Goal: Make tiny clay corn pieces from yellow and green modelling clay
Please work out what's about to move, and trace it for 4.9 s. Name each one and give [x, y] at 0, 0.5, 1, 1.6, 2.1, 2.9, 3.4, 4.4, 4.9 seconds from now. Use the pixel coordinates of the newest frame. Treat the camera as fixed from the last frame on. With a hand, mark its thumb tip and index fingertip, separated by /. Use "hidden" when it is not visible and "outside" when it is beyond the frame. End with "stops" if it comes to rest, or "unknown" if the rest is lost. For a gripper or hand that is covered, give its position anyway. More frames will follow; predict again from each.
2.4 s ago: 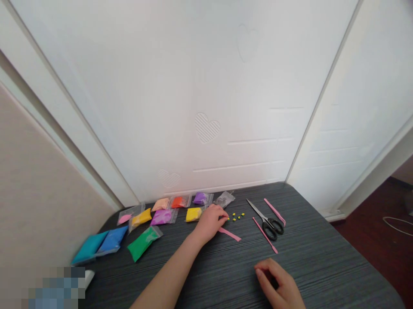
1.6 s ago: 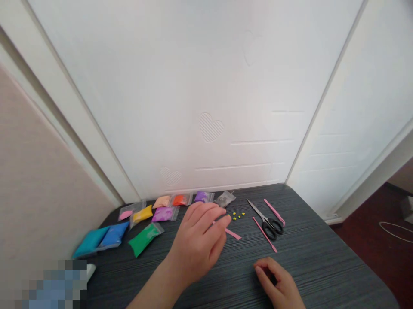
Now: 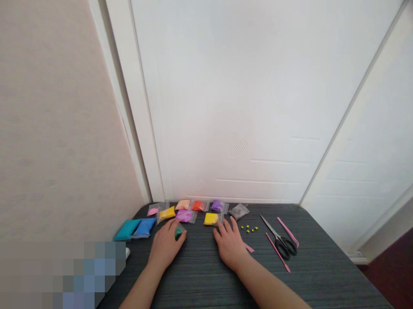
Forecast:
bag of green clay: [178, 231] [178, 231] [178, 231] [178, 231] [184, 231] [201, 229] [210, 235] [212, 243] [213, 239]
left hand: [182, 230]/[180, 221] [182, 235]/[177, 218] [183, 234]/[178, 217] [180, 235]/[179, 217] [182, 236]/[182, 217] [201, 235]/[200, 213] [208, 244]/[213, 225] [208, 246]/[214, 231] [203, 244]/[214, 230]
right hand: [217, 239]/[214, 229] [219, 242]/[216, 233] [220, 242]/[217, 238] [222, 241]/[220, 240] [225, 243]/[220, 239] [228, 236]/[225, 232] [219, 240]/[217, 243] stops

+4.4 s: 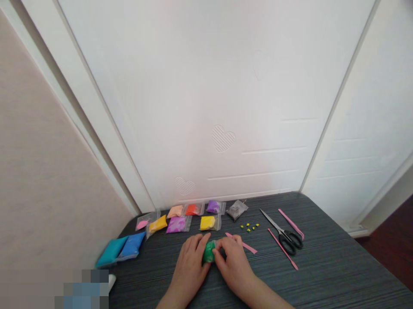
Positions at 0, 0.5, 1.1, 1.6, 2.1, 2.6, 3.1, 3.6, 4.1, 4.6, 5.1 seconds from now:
bag of green clay: [209, 251] [210, 248] [211, 248] [206, 256] [204, 251] [204, 265] [205, 254] [206, 251] [207, 252] [178, 254] [171, 261]
left hand: [205, 255]/[211, 236] [200, 253]/[211, 235] [205, 257]/[213, 236] [208, 261]/[209, 252] [207, 253]/[207, 251] [206, 253]/[208, 259] [203, 251]/[203, 235] [211, 259]/[209, 253] [209, 253]/[211, 249] [175, 240]/[164, 225] [212, 235]/[218, 217]
right hand: [218, 249]/[216, 253] [219, 248]/[215, 249] [222, 243]/[217, 247] [217, 248]/[213, 253] [217, 249]/[213, 248] [215, 254]/[209, 253] [217, 250]/[216, 254] [216, 261]/[217, 259] [216, 251]/[216, 249] [217, 259]/[213, 255] [225, 244]/[221, 244]

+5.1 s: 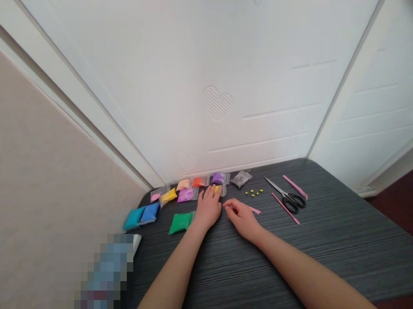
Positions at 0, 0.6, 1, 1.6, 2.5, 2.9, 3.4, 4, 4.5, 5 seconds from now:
bag of bright yellow clay: [217, 191] [218, 204] [216, 205] [219, 206] stops
left hand: [217, 203]/[221, 188] [214, 213]/[219, 201] [215, 214]/[220, 203] [215, 216]/[221, 206] [228, 224]/[226, 216] [222, 221]/[225, 219] [222, 217]/[226, 221] [225, 220]/[227, 221] [223, 217]/[224, 222] [223, 218]/[225, 225]
right hand: [228, 209]/[224, 209] [231, 205]/[230, 207] [228, 210]/[226, 211] [229, 209]/[226, 211] [226, 215]/[229, 219] [226, 217]/[225, 220] [225, 215]/[225, 220] [227, 215]/[223, 216] [226, 218]/[222, 219] [226, 219]/[225, 222]

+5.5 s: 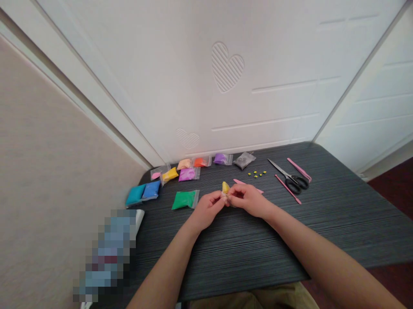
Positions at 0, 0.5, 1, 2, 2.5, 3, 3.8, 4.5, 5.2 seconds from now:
bag of bright yellow clay: [225, 189] [224, 185] [224, 187] [224, 184] [225, 193] [220, 195] [223, 194] [226, 198] [225, 197]
left hand: [228, 199]/[228, 207] [227, 196]/[228, 204] [226, 199]/[225, 206] [222, 196]/[227, 189] [231, 202]/[227, 182] [227, 198]/[225, 185] [227, 200]/[226, 186] [226, 204]/[230, 192] [225, 204]/[229, 190]
right hand: [228, 201]/[228, 203] [230, 197]/[230, 199] [234, 190]/[234, 191] [233, 190]/[231, 190] [232, 188]/[236, 187] [230, 195]/[228, 196] [235, 188]/[231, 190] [230, 194]/[229, 195] [232, 195]/[230, 196]

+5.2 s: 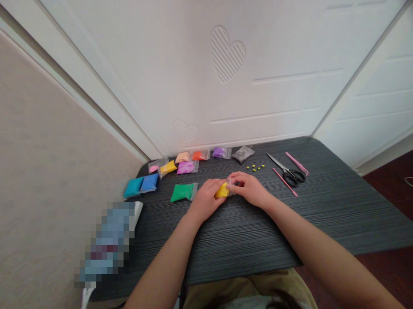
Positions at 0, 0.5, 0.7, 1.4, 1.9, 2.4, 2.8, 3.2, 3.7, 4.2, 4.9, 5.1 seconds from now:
bag of bright yellow clay: [223, 190] [221, 187] [222, 188] [221, 187] [218, 183] [216, 183] [212, 180] [212, 181] [218, 186] [223, 190] stops
small piece of yellow clay: hidden hidden hidden [233, 177] [237, 178] [237, 178] [230, 190] [231, 193] stops
left hand: [223, 196]/[227, 183] [222, 193]/[224, 180] [223, 194]/[226, 182] [221, 194]/[225, 181] [219, 191]/[220, 178] [219, 189]/[217, 178] [215, 186]/[213, 174] [215, 186]/[213, 174] [218, 192]/[221, 178] [223, 197]/[227, 181] stops
right hand: [230, 187]/[228, 188] [233, 183]/[228, 181] [232, 184]/[228, 180] [237, 180]/[233, 179] [241, 175]/[237, 175] [239, 176]/[237, 181] [234, 193]/[228, 193] [234, 193]/[231, 190] [235, 184]/[229, 181] [232, 190]/[227, 187] stops

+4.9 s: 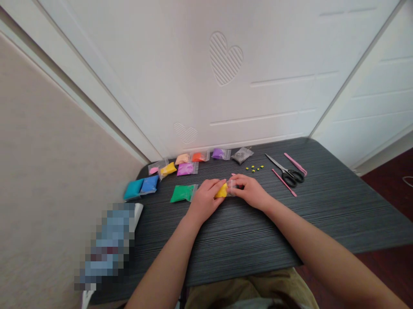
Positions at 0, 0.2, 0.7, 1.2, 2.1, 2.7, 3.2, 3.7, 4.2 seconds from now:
bag of bright yellow clay: [223, 190] [223, 189] [215, 183] [211, 182] [208, 179] [207, 177] [204, 178] [213, 186] [216, 195]
small piece of yellow clay: [232, 193] [232, 193] [232, 193] [231, 192] [236, 177] [241, 176] [226, 196] [230, 196] hidden
left hand: [221, 195]/[227, 181] [221, 195]/[227, 182] [215, 190]/[217, 176] [213, 187]/[212, 174] [212, 185]/[209, 173] [212, 183]/[206, 173] [201, 175]/[212, 178] [212, 182]/[217, 186] [219, 190]/[221, 195]
right hand: [229, 191]/[226, 191] [229, 190]/[226, 191] [241, 174]/[236, 175] [232, 195]/[231, 194] [239, 178]/[233, 176] [243, 174]/[244, 181] [228, 199]/[225, 197] [233, 185]/[229, 185] [230, 192]/[226, 190]

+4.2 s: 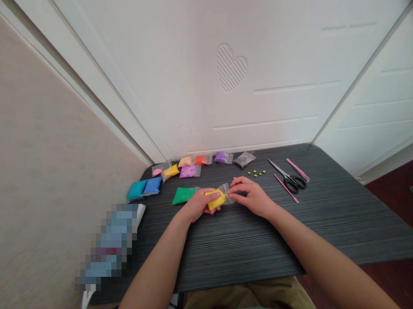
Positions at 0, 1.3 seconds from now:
bag of bright yellow clay: [218, 198] [203, 184]
left hand: [221, 194]/[222, 198] [201, 179]/[204, 184]

